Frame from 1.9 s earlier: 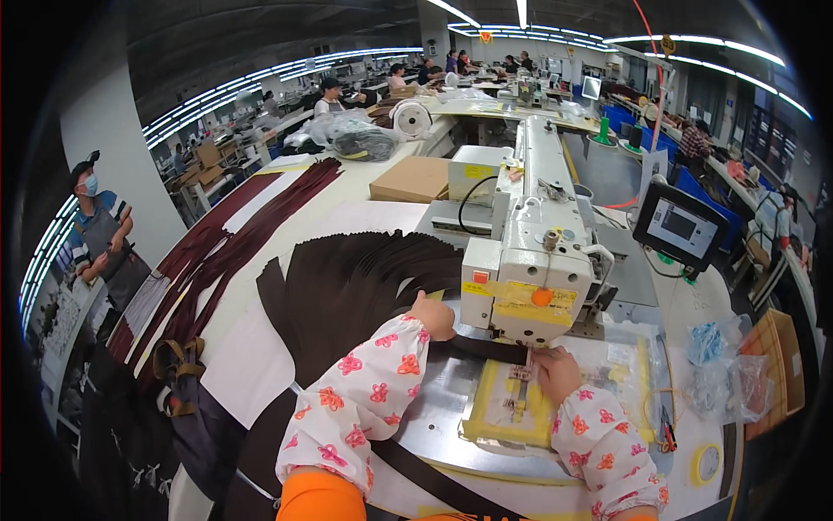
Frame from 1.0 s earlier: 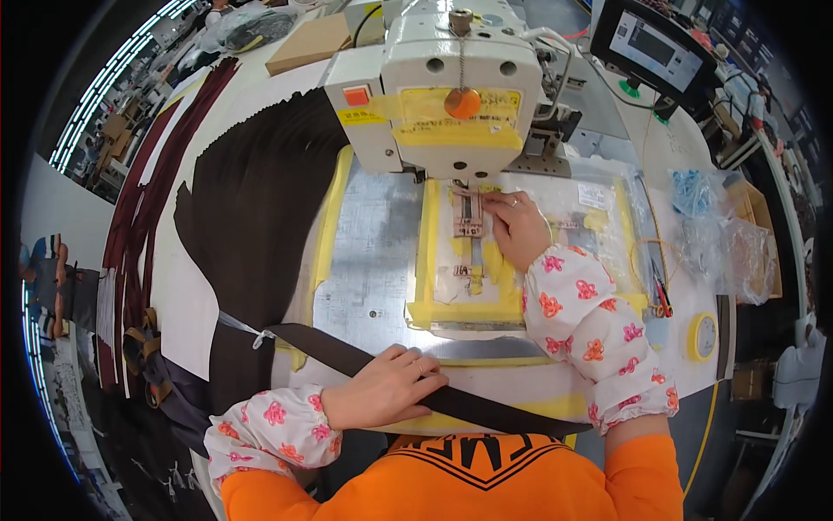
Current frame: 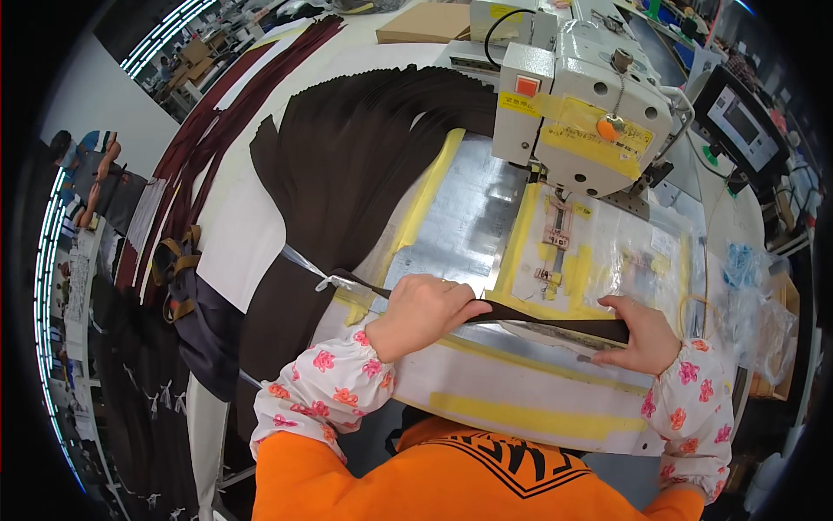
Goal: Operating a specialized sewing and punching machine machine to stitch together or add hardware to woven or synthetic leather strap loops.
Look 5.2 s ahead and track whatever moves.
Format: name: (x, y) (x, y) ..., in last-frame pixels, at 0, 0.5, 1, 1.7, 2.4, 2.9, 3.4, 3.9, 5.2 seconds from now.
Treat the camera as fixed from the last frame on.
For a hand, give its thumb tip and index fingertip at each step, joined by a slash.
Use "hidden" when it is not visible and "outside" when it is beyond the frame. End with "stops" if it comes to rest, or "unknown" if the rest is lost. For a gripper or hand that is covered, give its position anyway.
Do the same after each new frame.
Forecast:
dark brown woven strap: (510, 314) (597, 279) (604, 267) (518, 176) (512, 183) (514, 188) (520, 196) (526, 198) (461, 186)
left hand: (483, 308)/(463, 302) (561, 303)/(568, 258) (590, 236)/(582, 234) (553, 219)/(550, 228) (553, 230)/(557, 218) (551, 238)/(559, 223) (545, 241)/(555, 222) (544, 249)/(557, 226) (534, 226)/(544, 218)
right hand: (607, 330)/(607, 303) (629, 319)/(641, 296) (666, 263)/(672, 240) (563, 221)/(563, 217) (572, 216)/(581, 199) (578, 219)/(584, 203) (577, 222)/(583, 205) (575, 226)/(584, 210) (567, 250)/(557, 222)

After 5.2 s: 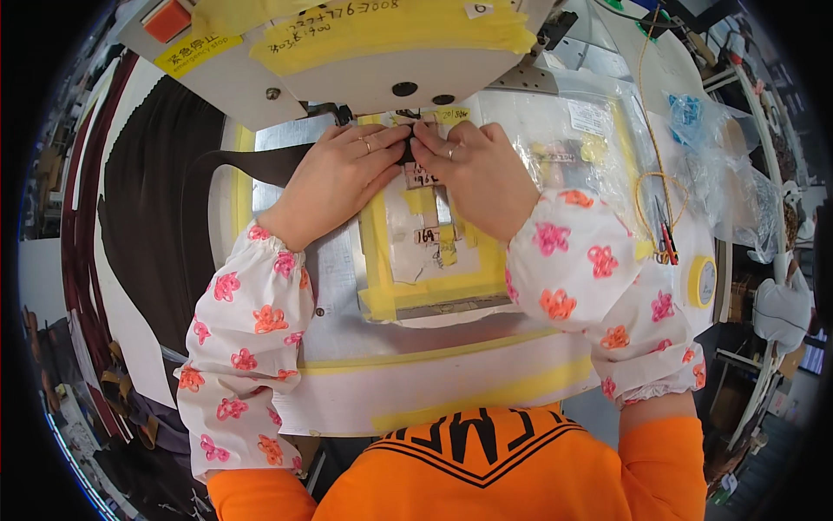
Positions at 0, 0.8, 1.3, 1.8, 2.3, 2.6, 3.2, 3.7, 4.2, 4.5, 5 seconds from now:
dark brown woven strap: (276, 164) (283, 169) (281, 164) (278, 160) (272, 153) (271, 152) (293, 158) (292, 159) (289, 153) (272, 153) (267, 140)
left hand: (388, 167)/(399, 149) (380, 177)/(408, 157) (386, 174)/(400, 151) (387, 170)/(395, 147) (384, 155)/(390, 138) (381, 150)/(401, 130) (394, 178)/(403, 161) (399, 179)/(404, 162) (390, 168)/(402, 152) (379, 152)/(390, 143) (381, 146)/(380, 131)
right hand: (451, 176)/(422, 144) (455, 187)/(432, 157) (448, 178)/(429, 159) (443, 171)/(428, 159) (456, 151)/(432, 138) (457, 150)/(430, 134) (457, 173)/(432, 148) (452, 169)/(435, 153) (449, 160)/(433, 145) (451, 150)/(427, 134) (457, 166)/(437, 140)

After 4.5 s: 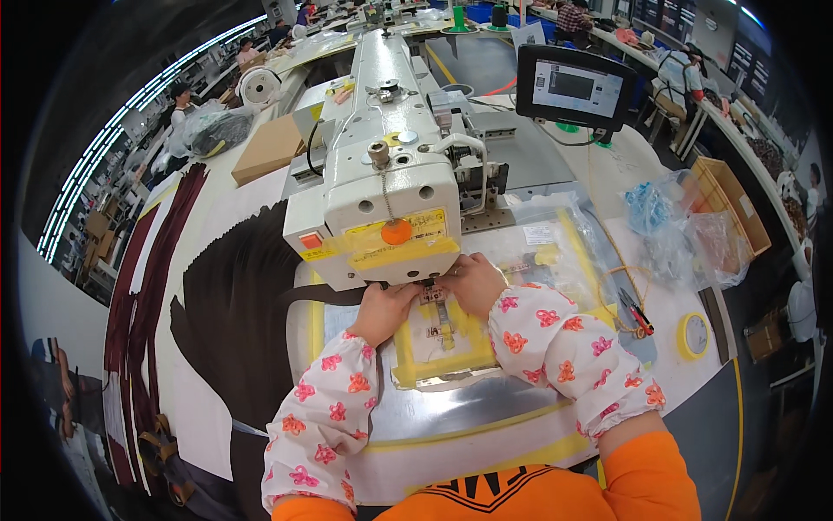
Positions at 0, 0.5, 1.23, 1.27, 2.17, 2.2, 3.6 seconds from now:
dark brown woven strap: (336, 296) (333, 286) (342, 326) (336, 331) (380, 347) (377, 347) (410, 341)
red-handled thread snips: (636, 314) (636, 314) (651, 284) (657, 282) (431, 318) (427, 320) (554, 332)
left hand: (410, 296)/(416, 289) (410, 292)/(409, 282) (346, 338)/(332, 344) (342, 343)/(330, 350) (367, 365)/(364, 364) (368, 366)/(365, 365) (320, 434)/(288, 422)
right hand: (457, 290)/(440, 281) (462, 300)/(446, 285) (651, 295)/(658, 285) (650, 291)/(656, 282) (424, 323)/(447, 309) (423, 326)/(446, 312) (559, 328)/(555, 323)

